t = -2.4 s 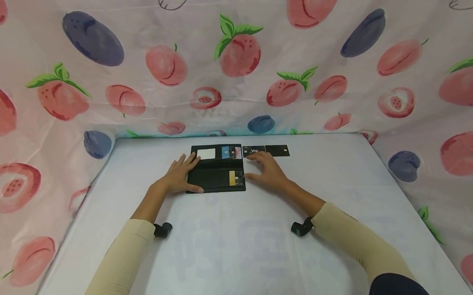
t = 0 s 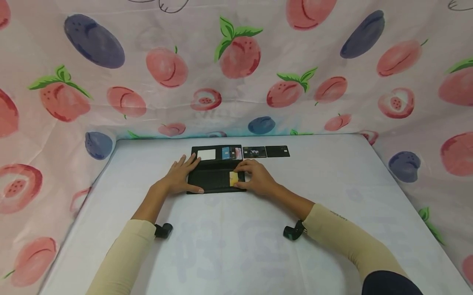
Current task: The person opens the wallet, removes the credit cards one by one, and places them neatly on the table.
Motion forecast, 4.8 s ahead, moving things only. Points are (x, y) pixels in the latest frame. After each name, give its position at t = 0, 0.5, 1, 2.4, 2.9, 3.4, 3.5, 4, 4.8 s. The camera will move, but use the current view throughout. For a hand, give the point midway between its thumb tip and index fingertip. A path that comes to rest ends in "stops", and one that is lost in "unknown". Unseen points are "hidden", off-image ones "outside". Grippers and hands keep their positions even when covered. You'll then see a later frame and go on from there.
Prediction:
yellow card: (234, 179) (235, 179) (237, 179) (239, 178) (240, 178) (242, 178) (242, 178) (246, 177) (258, 170)
right hand: (235, 178) (240, 178) (238, 177) (242, 179) (244, 178) (246, 178) (246, 178) (250, 177) (262, 168)

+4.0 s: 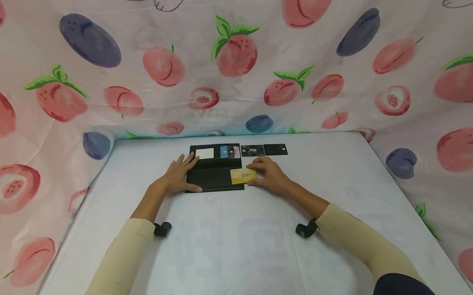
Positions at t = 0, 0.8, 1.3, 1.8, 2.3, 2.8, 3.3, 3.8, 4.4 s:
yellow card: (244, 175) (256, 168) (266, 163) (275, 160) (285, 154) (291, 150) (294, 149) stops
right hand: (248, 175) (260, 166) (271, 162) (280, 158) (289, 152) (295, 150) (298, 148) stops

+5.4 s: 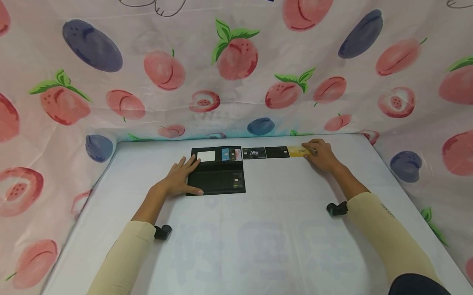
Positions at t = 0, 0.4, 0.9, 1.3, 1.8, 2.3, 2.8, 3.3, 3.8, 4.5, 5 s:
right hand: (304, 150) (306, 148) (295, 151) (276, 160) (259, 169) (245, 177) (240, 180) stops

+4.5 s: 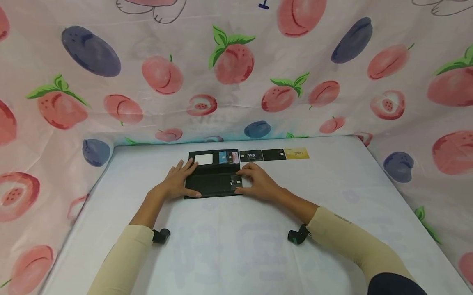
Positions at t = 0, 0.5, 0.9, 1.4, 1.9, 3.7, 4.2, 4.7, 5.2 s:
black VIP card: (236, 182) (237, 182) (237, 182) (237, 182) (240, 181) (266, 171) (279, 165) (291, 160) (301, 156)
right hand: (237, 182) (235, 182) (236, 182) (239, 182) (243, 181) (272, 169) (284, 163) (297, 159) (306, 155)

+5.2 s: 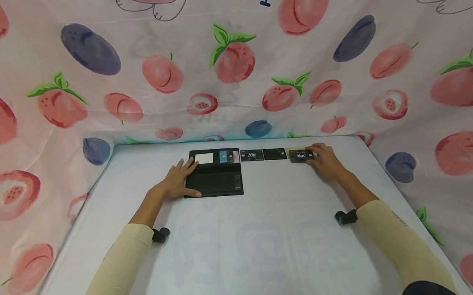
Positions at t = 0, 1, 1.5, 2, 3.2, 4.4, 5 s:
black VIP card: (302, 156) (318, 152) stops
right hand: (307, 154) (324, 151) (326, 151) (327, 151) (326, 149) (289, 159) (267, 167)

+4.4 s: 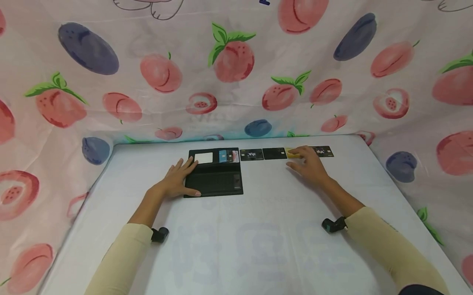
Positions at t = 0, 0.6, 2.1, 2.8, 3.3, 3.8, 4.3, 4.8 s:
black VIP card: (237, 180) (237, 180) (237, 181) (239, 181) (240, 181) (243, 180) (249, 180) (254, 172)
right hand: (289, 158) (267, 167) (238, 181) (244, 181) (242, 181) (247, 180) (253, 180) (259, 171)

